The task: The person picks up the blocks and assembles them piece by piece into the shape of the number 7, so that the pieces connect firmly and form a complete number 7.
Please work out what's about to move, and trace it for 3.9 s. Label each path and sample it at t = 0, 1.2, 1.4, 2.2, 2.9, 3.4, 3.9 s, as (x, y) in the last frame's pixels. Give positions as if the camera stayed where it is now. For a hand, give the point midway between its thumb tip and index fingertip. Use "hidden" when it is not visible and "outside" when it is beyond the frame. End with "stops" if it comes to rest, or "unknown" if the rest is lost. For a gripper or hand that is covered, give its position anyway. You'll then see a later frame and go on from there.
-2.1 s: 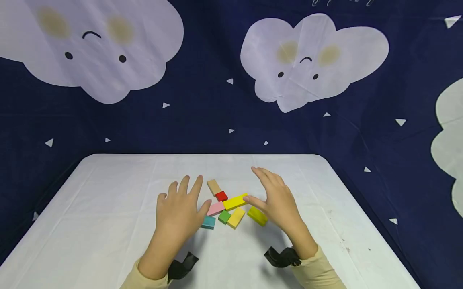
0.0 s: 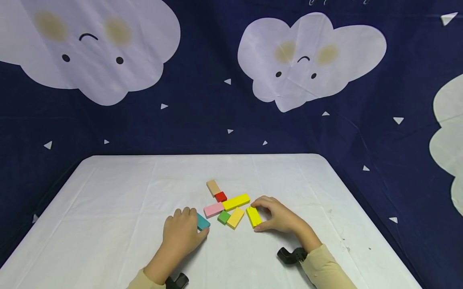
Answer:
short bright yellow block: (254, 217) (267, 230) (266, 232) stops
teal block: (202, 222) (202, 222) (202, 222) (202, 222) (201, 222) (200, 220) (218, 204)
left hand: (201, 224) (200, 224) (200, 224) (200, 224) (200, 224) (200, 224) (219, 207)
right hand: (252, 219) (263, 232) (263, 234) (261, 235) (264, 236) stops

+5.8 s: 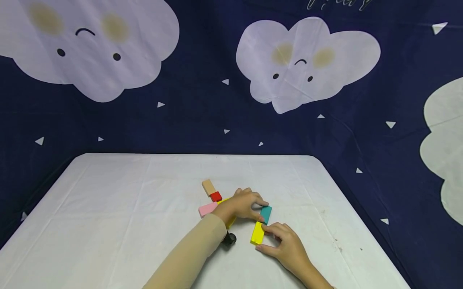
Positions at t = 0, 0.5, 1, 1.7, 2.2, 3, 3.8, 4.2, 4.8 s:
left hand: (268, 214) (269, 215) (267, 215) (266, 214) (265, 213) (234, 196) (213, 210) (210, 216) (210, 216)
right hand: (259, 239) (259, 239) (259, 240) (259, 237) (261, 229) stops

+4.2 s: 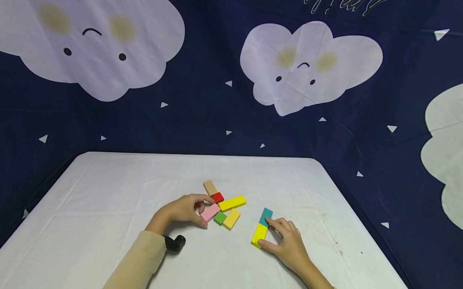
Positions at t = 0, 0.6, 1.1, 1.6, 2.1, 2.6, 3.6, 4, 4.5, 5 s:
pink block: (210, 212) (211, 213) (211, 214) (211, 208) (229, 199) (247, 193) (263, 198) (266, 198) stops
left hand: (211, 216) (212, 216) (212, 217) (213, 210) (232, 200) (249, 196) (265, 200) (267, 199) stops

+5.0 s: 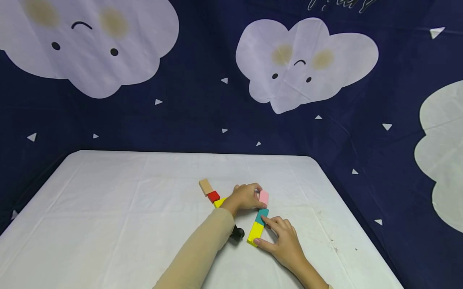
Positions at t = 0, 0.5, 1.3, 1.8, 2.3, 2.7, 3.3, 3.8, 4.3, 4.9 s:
left hand: (265, 200) (266, 198) (266, 199) (266, 200) (259, 194) (241, 187) (215, 188) (219, 199) (229, 201) (230, 203)
right hand: (257, 230) (258, 229) (258, 229) (257, 229) (257, 228) (260, 223) (262, 217) stops

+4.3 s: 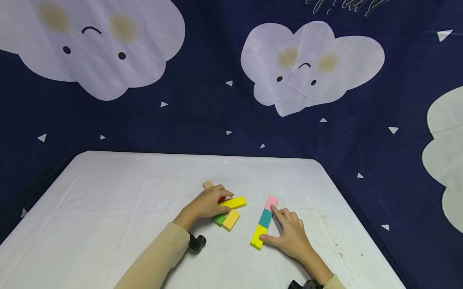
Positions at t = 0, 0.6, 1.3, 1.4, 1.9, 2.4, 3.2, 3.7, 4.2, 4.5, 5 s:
short bright yellow block: (258, 237) (258, 237) (259, 237) (259, 237) (259, 237) (259, 237) (258, 239) (255, 246) stops
teal block: (265, 218) (265, 218) (265, 218) (265, 218) (265, 218) (265, 218) (265, 220) (261, 225) stops
long bright yellow block: (233, 203) (234, 203) (236, 199) (238, 194) (255, 188) (264, 188) (263, 186) (265, 188) (267, 189) (268, 190) (270, 192)
left hand: (232, 203) (234, 205) (233, 202) (235, 198) (254, 189) (262, 191) (263, 190) (267, 192) (269, 191) (269, 192) (269, 195)
right hand: (266, 221) (266, 221) (266, 221) (266, 221) (267, 221) (266, 221) (265, 224) (261, 229) stops

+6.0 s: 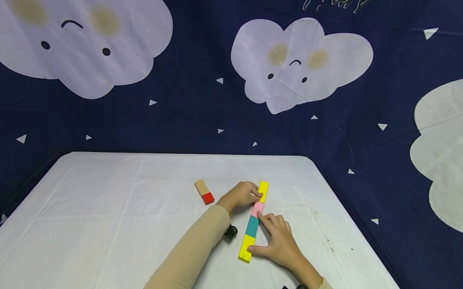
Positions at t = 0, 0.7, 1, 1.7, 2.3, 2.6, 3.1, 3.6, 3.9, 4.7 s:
left hand: (262, 198) (261, 198) (261, 194) (260, 194) (253, 198) (250, 211) (251, 230) (252, 248) (251, 253) (250, 254)
right hand: (252, 230) (254, 225) (255, 221) (254, 220) (256, 219) (259, 215) (263, 203) (254, 194) (241, 192) (209, 198)

